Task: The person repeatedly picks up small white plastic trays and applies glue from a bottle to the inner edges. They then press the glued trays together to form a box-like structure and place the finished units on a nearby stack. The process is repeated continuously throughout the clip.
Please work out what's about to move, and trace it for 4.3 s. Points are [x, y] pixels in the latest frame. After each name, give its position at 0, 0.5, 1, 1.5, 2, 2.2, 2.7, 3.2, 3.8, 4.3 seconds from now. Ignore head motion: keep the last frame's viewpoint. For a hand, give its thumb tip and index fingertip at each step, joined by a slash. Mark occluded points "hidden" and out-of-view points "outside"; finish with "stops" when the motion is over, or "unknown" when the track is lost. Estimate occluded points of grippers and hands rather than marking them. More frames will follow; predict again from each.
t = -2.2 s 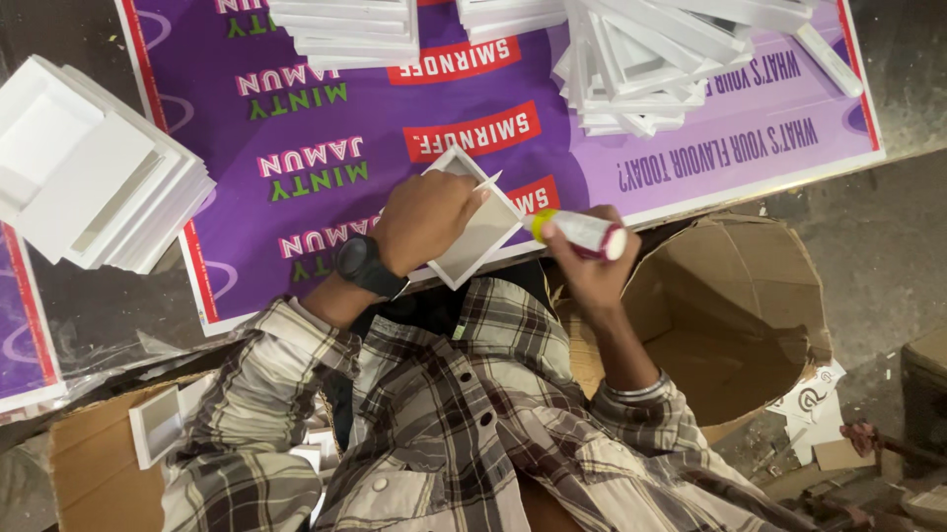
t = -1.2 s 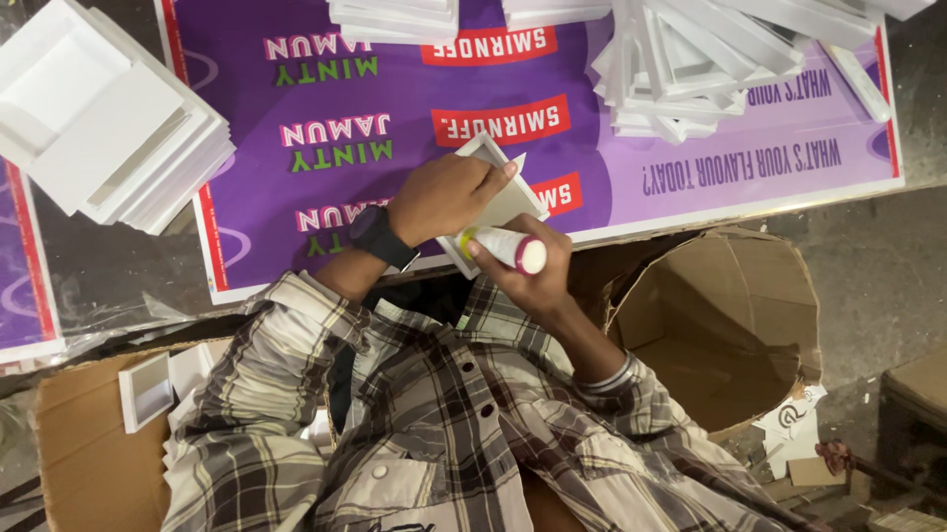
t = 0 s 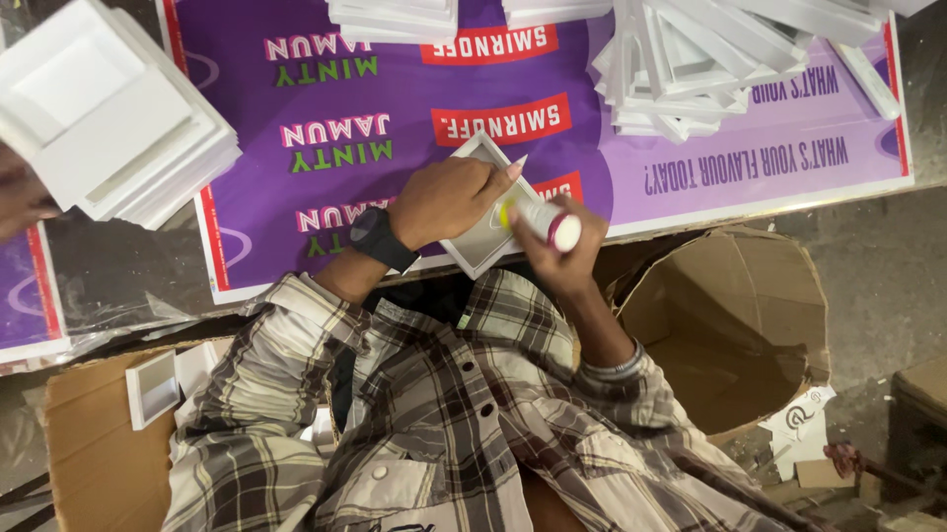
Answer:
glue bottle with yellow cap: [543, 223] [670, 250] [644, 235] [629, 234] [630, 244] [633, 269] [637, 275] [553, 207] [530, 201] [528, 219]
small white square tray: [478, 204] [475, 208] outside [69, 112] outside outside hidden hidden hidden hidden
small white square tray: hidden hidden outside outside outside outside [442, 159] [438, 165] [436, 158] [436, 157]
left hand: [512, 168]/[482, 203] [535, 237]/[501, 173] [157, 94]/outside [202, 164]/[128, 75] [388, 69]/outside outside [423, 212]/[444, 201] [467, 210]/[460, 208] [461, 201]/[455, 207] [460, 200]/[459, 203]
right hand: [513, 214]/[528, 223] [650, 237]/[686, 232] [614, 218]/[630, 213] [595, 222]/[612, 213] [597, 229]/[612, 230] [601, 254]/[618, 253] [608, 262]/[623, 256] [527, 193]/[538, 193] [505, 188]/[509, 191] [504, 208]/[513, 205]

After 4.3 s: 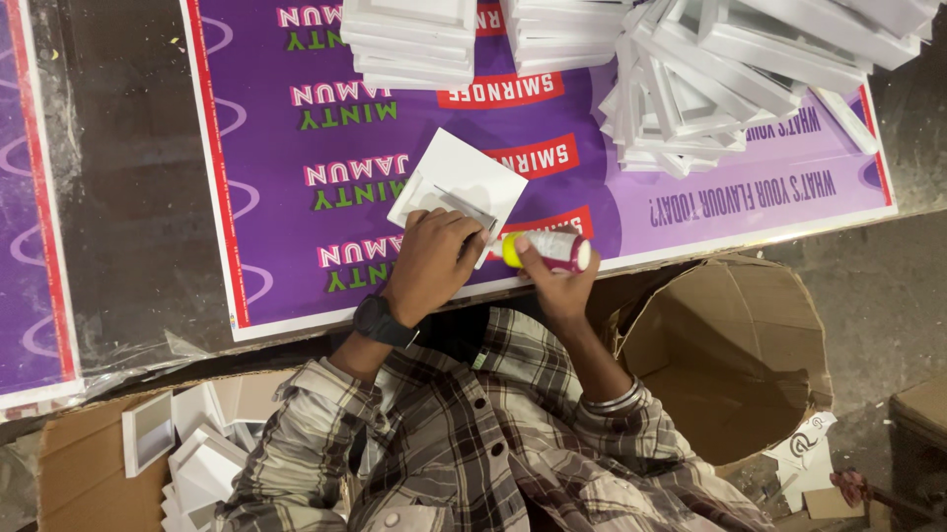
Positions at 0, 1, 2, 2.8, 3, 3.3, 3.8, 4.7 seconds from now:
glue bottle with yellow cap: [546, 251] [568, 219] [622, 261] [558, 266] [553, 270] [643, 263] [584, 250] [509, 283]
small white square tray: [457, 194] [449, 215] [450, 214] [467, 215] [466, 216] [466, 218] [495, 240] [489, 239]
left hand: [483, 234]/[481, 236] [497, 223]/[490, 228] [472, 267]/[476, 262] [510, 233]/[509, 240] [509, 236]/[505, 243] [434, 286]/[483, 215] [504, 231]/[487, 245] [509, 219]/[476, 247]
right hand: [524, 241]/[530, 238] [545, 208]/[548, 211] [598, 248]/[609, 253] [534, 256]/[541, 258] [527, 266]/[536, 258] [621, 247]/[630, 250] [557, 237]/[571, 237] [477, 280]/[495, 275]

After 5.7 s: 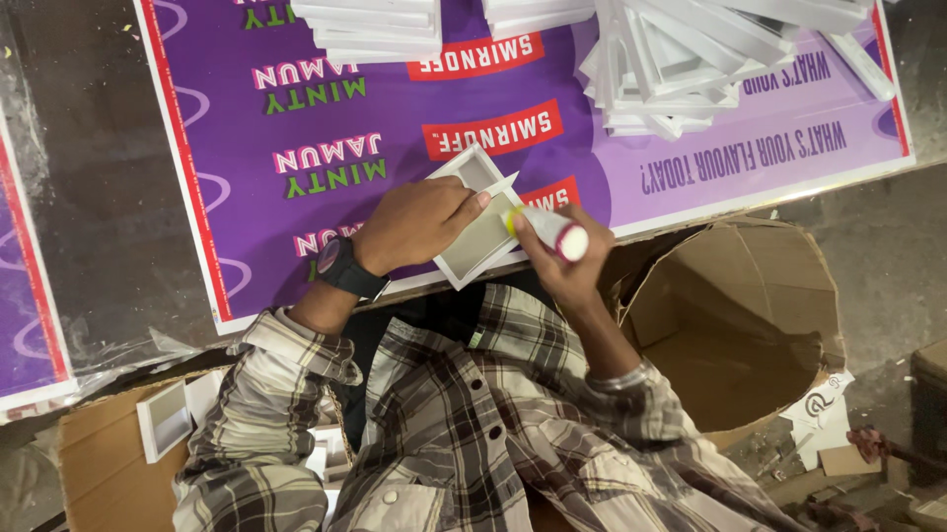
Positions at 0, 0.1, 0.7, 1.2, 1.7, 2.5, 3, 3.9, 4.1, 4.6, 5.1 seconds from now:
glue bottle with yellow cap: [549, 231] [527, 232] [650, 255] [641, 248] [644, 260] [531, 197] [582, 216] [531, 222] [523, 239] [622, 226] [554, 211]
small white square tray: [466, 216] [468, 217] [347, 182] [171, 190] stops
small white square tray: hidden hidden outside outside [428, 157] [423, 183] [423, 182] [422, 197] [423, 196] [420, 199] [426, 211]
left hand: [483, 197]/[453, 223] [484, 197]/[450, 223] [403, 224]/[404, 166] [363, 96]/[331, 12] [422, 226]/[431, 208] [459, 216]/[455, 218] [445, 244]/[436, 227] [472, 197]/[469, 202] [473, 198]/[466, 203] [433, 266]/[436, 251] [478, 216]/[480, 217]
right hand: [519, 220]/[532, 227] [500, 226]/[516, 232] [622, 236]/[635, 239] [611, 232]/[626, 234] [613, 246]/[627, 247] [504, 189]/[509, 192] [560, 204]/[568, 203] [503, 216]/[509, 214] [493, 238]/[498, 235] [596, 211]/[604, 213] [526, 200]/[534, 200]

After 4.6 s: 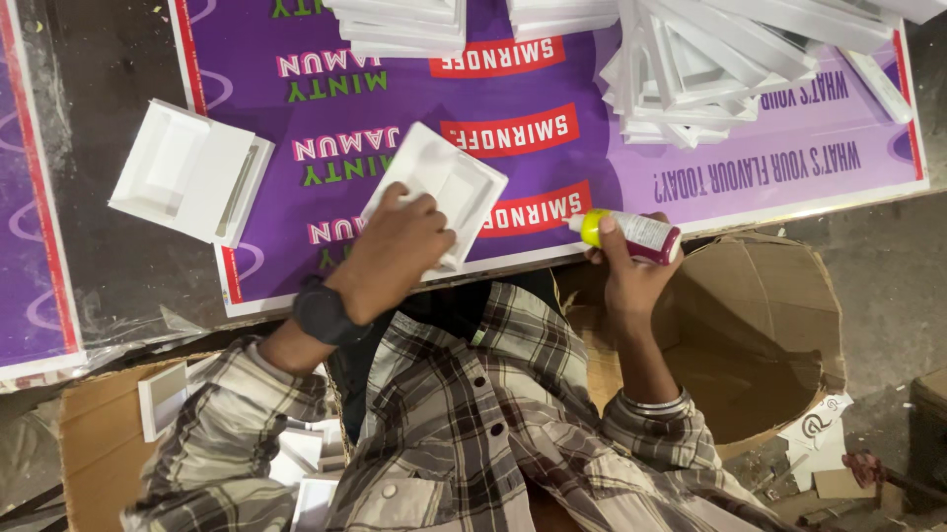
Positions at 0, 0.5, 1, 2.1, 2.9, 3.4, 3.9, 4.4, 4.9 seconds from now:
glue bottle with yellow cap: [630, 235] [564, 216] [540, 246] [580, 228] [510, 256] [490, 255] [588, 255] [590, 260] [641, 258]
small white square tray: [434, 197] [438, 209] [439, 207] [480, 215] [476, 214] [476, 214] [477, 212] [477, 213] [323, 158]
left hand: [441, 264]/[445, 249] [489, 217]/[491, 218] [488, 215]/[490, 216] [502, 210]/[485, 217] [512, 201]/[475, 226] [511, 198]/[459, 227] [510, 199]/[466, 222] [512, 222]/[503, 203] [368, 202]/[382, 165]
right hand: [606, 219]/[614, 222] [538, 204]/[545, 205] [513, 240]/[522, 234] [552, 215]/[567, 219] [477, 254]/[495, 251] [459, 248]/[479, 249] [559, 242]/[573, 254] [557, 248]/[576, 245] [612, 238]/[627, 243]

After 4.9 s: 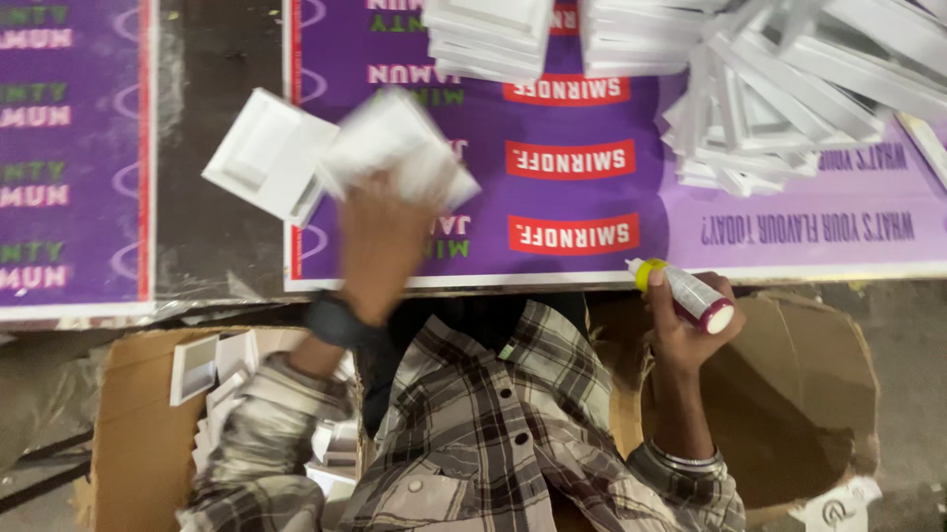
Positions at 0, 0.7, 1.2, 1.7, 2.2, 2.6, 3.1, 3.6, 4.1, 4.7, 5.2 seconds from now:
glue bottle with yellow cap: [685, 294] [665, 281] [666, 285] [663, 304] [682, 293] [607, 248] [576, 248] [584, 246] [637, 260] [586, 259] [622, 275]
small white square tray: [397, 160] [261, 139] [271, 147] stops
small white square tray: [488, 9] [488, 9] [488, 9] outside [508, 194] [509, 182] [505, 177] [503, 181] [504, 201] stops
left hand: [429, 206]/[447, 173] [331, 164]/[306, 108] [343, 165]/[312, 105] [496, 57]/[531, 14] [508, 286]/[497, 238] [527, 229]/[524, 223] [522, 224]/[518, 226] [521, 225]/[520, 226] [543, 232]/[534, 233] [548, 219]/[541, 225] [547, 224]/[532, 229]
right hand: [659, 271]/[673, 278] [634, 263]/[651, 270] [635, 267]/[653, 270] [633, 284]/[651, 283] [651, 276]/[667, 278] [580, 238]/[590, 236] [552, 239]/[559, 238] [558, 238]/[563, 236] [614, 247]/[626, 243] [562, 248]/[574, 243] [596, 262]/[606, 258]

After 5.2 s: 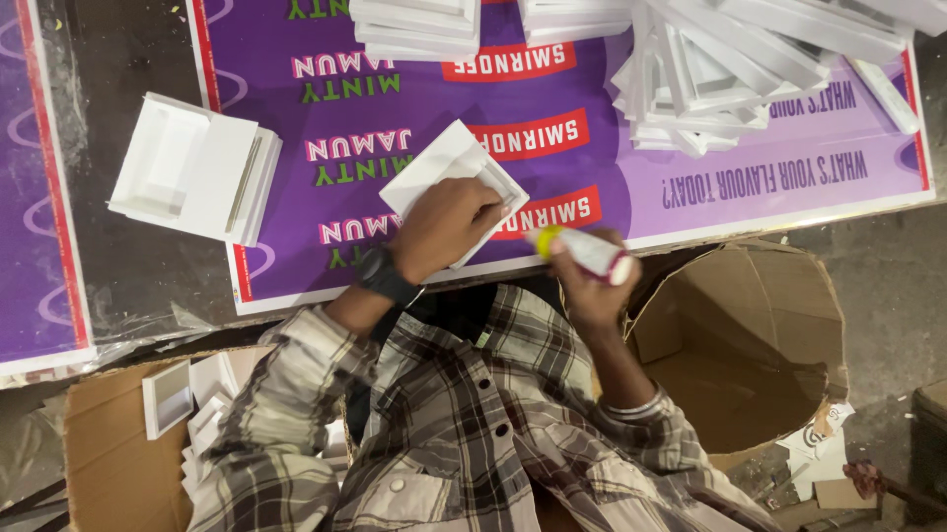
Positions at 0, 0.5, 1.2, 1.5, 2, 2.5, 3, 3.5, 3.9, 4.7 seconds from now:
glue bottle with yellow cap: [584, 253] [610, 249] [556, 253] [615, 245] [591, 245] [585, 245] [584, 263] [503, 255] [543, 285] [688, 286]
small white square tray: [453, 194] [448, 209] [451, 208] [453, 211] [491, 223] stops
left hand: [503, 210]/[490, 215] [506, 230]/[503, 228] [503, 223]/[501, 228] [466, 270]/[483, 200] [513, 217]/[492, 225] [511, 208]/[484, 228] [511, 206]/[492, 219] [512, 202]/[484, 223] [513, 204]/[484, 219] [539, 277]/[537, 210]
right hand: [556, 243]/[567, 237] [580, 237]/[593, 238] [530, 243]/[538, 238] [590, 229]/[600, 231] [563, 233]/[578, 236] [557, 231]/[574, 237] [554, 251]/[573, 255] [471, 249]/[492, 250] [517, 274]/[529, 273] [664, 262]/[684, 264]

